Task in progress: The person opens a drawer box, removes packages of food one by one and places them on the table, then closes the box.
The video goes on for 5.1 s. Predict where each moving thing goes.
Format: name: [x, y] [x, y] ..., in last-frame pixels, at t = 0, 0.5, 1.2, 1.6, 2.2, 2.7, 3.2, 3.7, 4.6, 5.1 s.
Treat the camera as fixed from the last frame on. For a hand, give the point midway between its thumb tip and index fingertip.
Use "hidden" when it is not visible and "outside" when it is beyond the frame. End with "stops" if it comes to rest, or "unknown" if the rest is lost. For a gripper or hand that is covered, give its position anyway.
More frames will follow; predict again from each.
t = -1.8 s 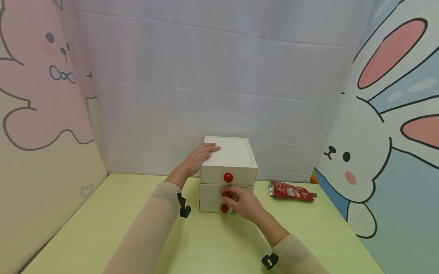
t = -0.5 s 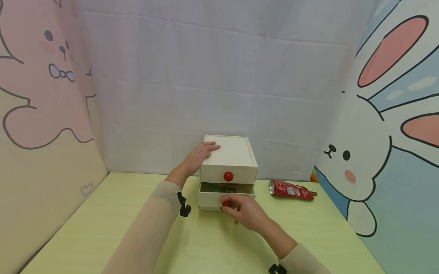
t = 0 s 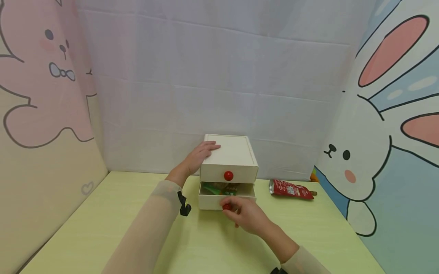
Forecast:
white middle drawer with red knob: [217, 202] [215, 204] [216, 210] [216, 215] [216, 221] [216, 226] [216, 231] [217, 233] [223, 229] [223, 229]
green and orange soup packet: [221, 190] [221, 190] [221, 190] [221, 190] [221, 190] [221, 190] [221, 190] [221, 190] [221, 190] [223, 206]
right hand: [220, 210] [219, 215] [220, 223] [220, 227] [221, 234] [220, 239] [220, 244] [220, 247] [230, 210] [234, 208]

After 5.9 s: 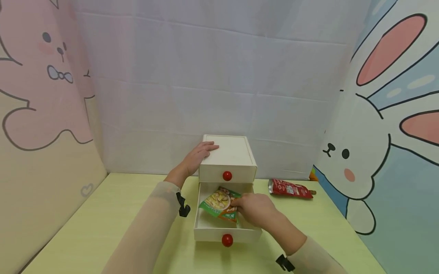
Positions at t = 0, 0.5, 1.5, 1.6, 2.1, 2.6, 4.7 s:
green and orange soup packet: [222, 204] [229, 198] [253, 186] [258, 185] [282, 177] [298, 184] [316, 212]
right hand: [233, 209] [237, 200] [262, 198] [265, 197] [290, 191] [306, 191] [326, 212]

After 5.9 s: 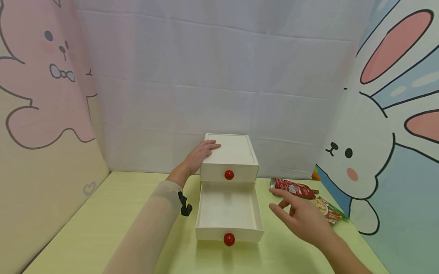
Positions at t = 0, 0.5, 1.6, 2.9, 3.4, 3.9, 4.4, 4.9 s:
white middle drawer with red knob: [229, 215] [229, 215] [228, 215] [228, 210] [227, 206] [226, 204] [221, 201] [218, 198]
right hand: [267, 199] [245, 218] [220, 248] [222, 231] [221, 224] [222, 218] [222, 212] [222, 205]

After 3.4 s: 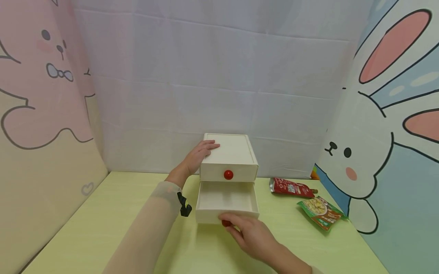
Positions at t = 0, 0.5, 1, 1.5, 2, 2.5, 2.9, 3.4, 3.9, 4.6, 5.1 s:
white middle drawer with red knob: [226, 206] [225, 204] [221, 201] [218, 198] [217, 194] [217, 191] [217, 190] stops
right hand: [221, 224] [222, 219] [222, 212] [222, 205] [223, 199] [222, 195] [223, 194] [222, 195] [223, 209] stops

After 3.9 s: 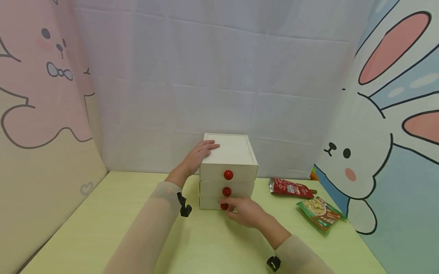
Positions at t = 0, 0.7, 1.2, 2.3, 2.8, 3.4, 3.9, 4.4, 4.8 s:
white bottom drawer with red knob: [216, 203] [217, 204] [216, 203] [217, 214] [217, 219] [217, 222] [217, 221] [217, 230] [218, 239]
right hand: [222, 209] [221, 208] [220, 208] [220, 222] [220, 228] [220, 231] [221, 229] [222, 240] [223, 251]

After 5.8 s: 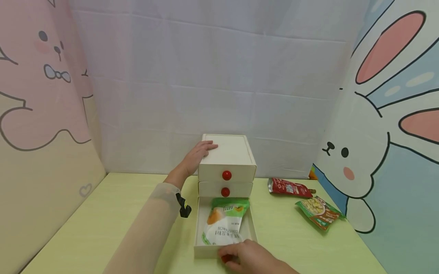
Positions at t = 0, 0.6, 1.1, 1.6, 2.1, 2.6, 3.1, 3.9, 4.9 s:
white and green cornstarch bag: [224, 223] [224, 223] [224, 223] [224, 223] [224, 223] [224, 227] [227, 225] [226, 225] [275, 205]
right hand: [219, 264] [220, 268] [221, 271] [221, 266] [233, 229] [227, 235] [230, 228] [232, 219] [280, 194]

